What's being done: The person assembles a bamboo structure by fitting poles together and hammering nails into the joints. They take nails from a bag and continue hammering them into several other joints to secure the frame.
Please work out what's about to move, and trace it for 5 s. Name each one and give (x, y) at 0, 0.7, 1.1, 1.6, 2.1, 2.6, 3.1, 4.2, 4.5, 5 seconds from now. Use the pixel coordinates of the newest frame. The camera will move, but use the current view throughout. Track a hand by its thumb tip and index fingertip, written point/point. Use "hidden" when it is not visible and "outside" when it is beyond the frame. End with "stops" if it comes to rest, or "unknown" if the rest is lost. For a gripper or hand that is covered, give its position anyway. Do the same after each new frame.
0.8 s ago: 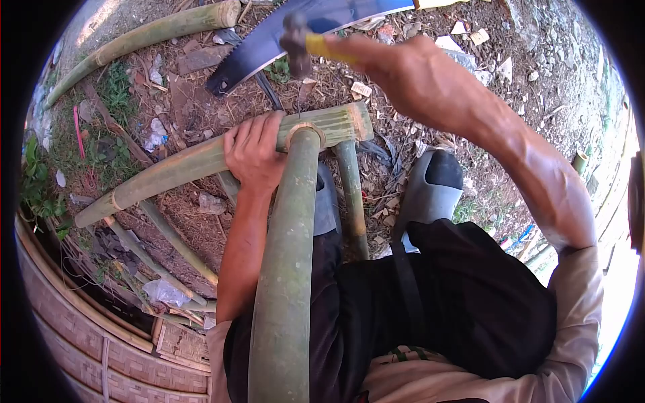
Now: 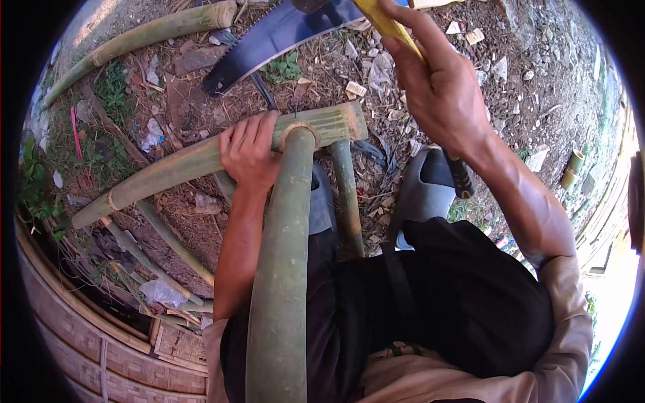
yellow-handled hammer: (388, 28) (392, 46) (339, 100) (353, 49) (319, 80) (358, 78) (360, 87) (471, 88) (465, 83) (562, 176)
left hand: (305, 140)/(272, 114) (305, 140)/(272, 112) (299, 133)/(273, 112) (306, 141)/(272, 113) (301, 137)/(273, 113) (290, 135)/(275, 113) (309, 202)/(297, 166) (322, 251)/(278, 211) (332, 261)/(280, 234) outside
right hand: (387, 54)/(374, 17) (384, 89)/(374, 53) (373, 111)/(358, 75) (371, 93)/(356, 51) (356, 111)/(330, 73) (367, 115)/(362, 65) (355, 141)/(375, 91) (464, 106)/(485, 103) (463, 100)/(476, 95) (561, 201)/(557, 184)

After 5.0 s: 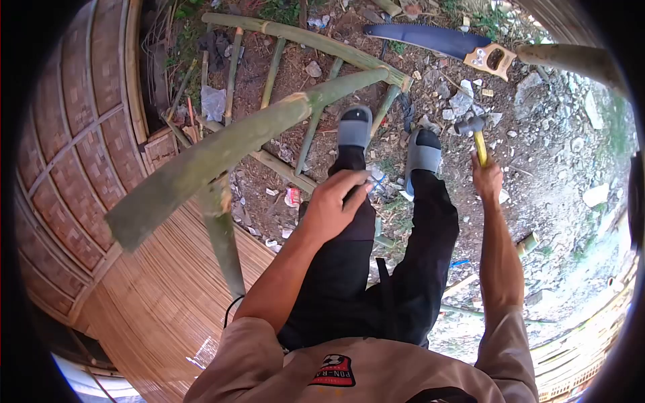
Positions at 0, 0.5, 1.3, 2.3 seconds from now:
yellow-handled hammer: (481, 147) (476, 276) (111, 207) (114, 219)
left hand: (368, 190)/(364, 174) (201, 300)/(199, 298) (217, 316)/(225, 311) (216, 315)/(223, 311)
right hand: (473, 151)/(480, 159) (426, 266)/(443, 231) (132, 216)/(131, 199) (135, 228)/(127, 220)

